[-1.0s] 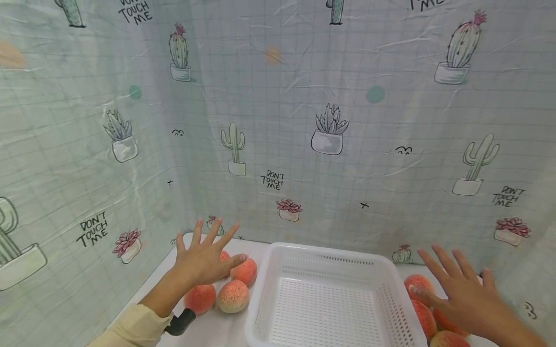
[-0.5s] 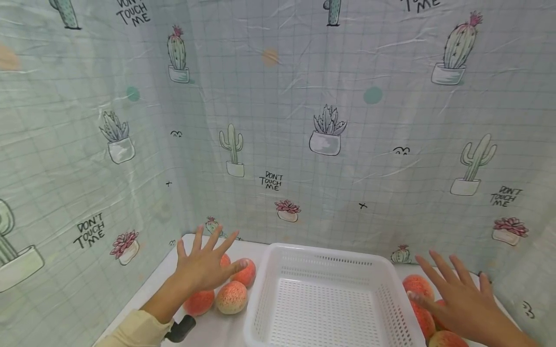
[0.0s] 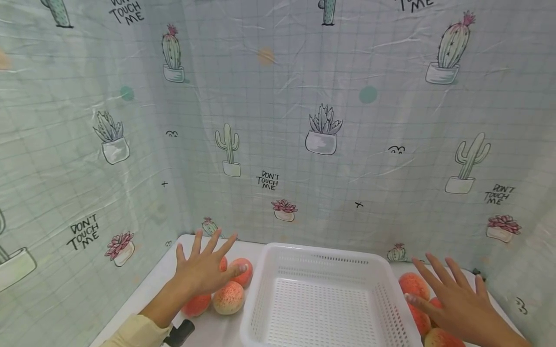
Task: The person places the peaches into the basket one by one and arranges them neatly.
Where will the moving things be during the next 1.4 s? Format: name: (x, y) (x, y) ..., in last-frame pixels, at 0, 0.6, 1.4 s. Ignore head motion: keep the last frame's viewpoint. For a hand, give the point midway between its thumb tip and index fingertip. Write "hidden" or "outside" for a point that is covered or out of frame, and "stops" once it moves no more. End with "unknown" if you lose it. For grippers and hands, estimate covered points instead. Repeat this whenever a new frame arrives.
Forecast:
left hand: (238, 252) (242, 255) (244, 266)
right hand: (411, 277) (412, 281) (411, 291)

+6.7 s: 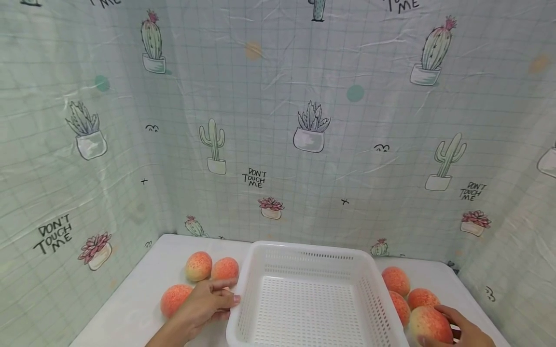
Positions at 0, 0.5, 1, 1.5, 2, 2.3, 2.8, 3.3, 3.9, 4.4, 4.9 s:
yellow-pink peach: hidden (425, 320) (419, 311) (413, 306) (406, 303) (400, 301) (388, 297) (381, 293) (370, 287) (359, 282) (351, 279)

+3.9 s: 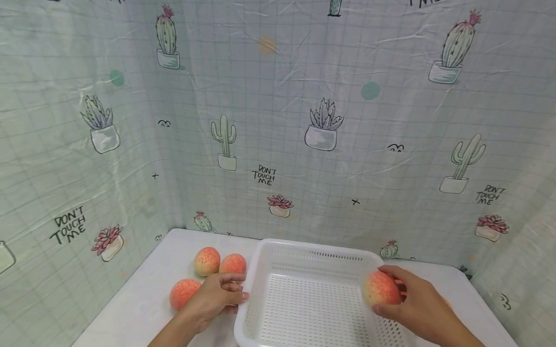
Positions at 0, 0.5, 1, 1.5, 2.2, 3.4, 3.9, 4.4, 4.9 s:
yellow-pink peach: (381, 290) (369, 284) (361, 281) (354, 278) (342, 275) (316, 273) (308, 271) (302, 268) (294, 264)
right hand: (374, 288) (364, 281) (355, 279) (348, 279) (336, 275) (310, 275) (302, 273) (295, 270) (288, 266)

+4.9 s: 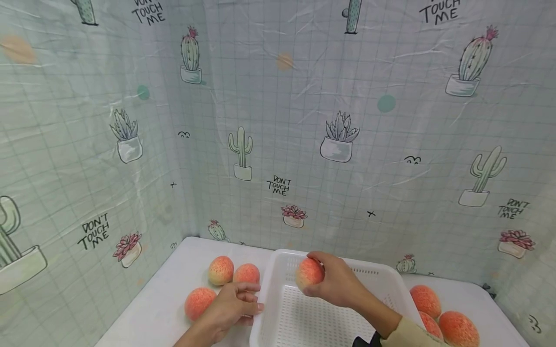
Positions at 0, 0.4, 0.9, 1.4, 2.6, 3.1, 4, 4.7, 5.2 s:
yellow-pink peach: (309, 275) (304, 272) (300, 268) (295, 269) (290, 277) (289, 281) (287, 287) (290, 289) (293, 290)
right hand: (303, 276) (298, 273) (295, 269) (289, 271) (285, 279) (284, 283) (284, 289) (286, 290) (296, 283)

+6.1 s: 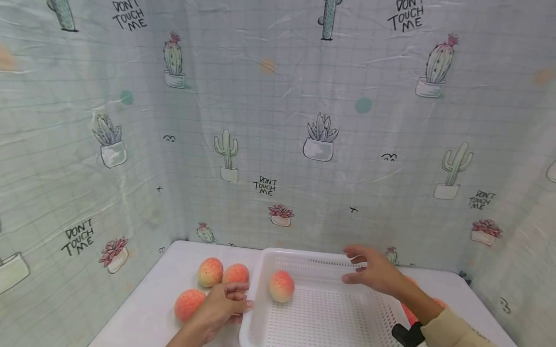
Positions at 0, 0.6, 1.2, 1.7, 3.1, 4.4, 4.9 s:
red-orange peach: (410, 313) (410, 313) (410, 313) hidden (418, 305) (416, 294) (412, 291)
right hand: (341, 266) (389, 270) (408, 307) unknown

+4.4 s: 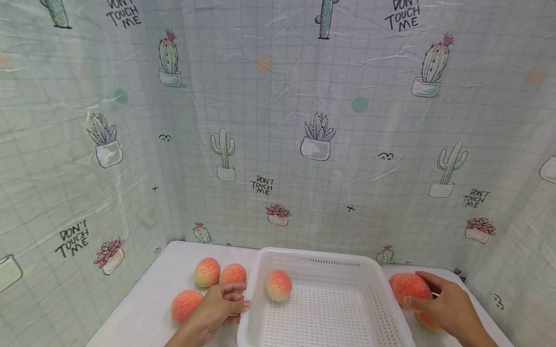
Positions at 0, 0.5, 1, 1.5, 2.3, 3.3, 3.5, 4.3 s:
red-orange peach: (412, 292) (408, 288) (404, 286) (399, 285) (391, 283) (382, 281) (380, 281) (372, 280)
right hand: (409, 290) (406, 285) (401, 283) (396, 281) (389, 280) (378, 278) (377, 278) (369, 276)

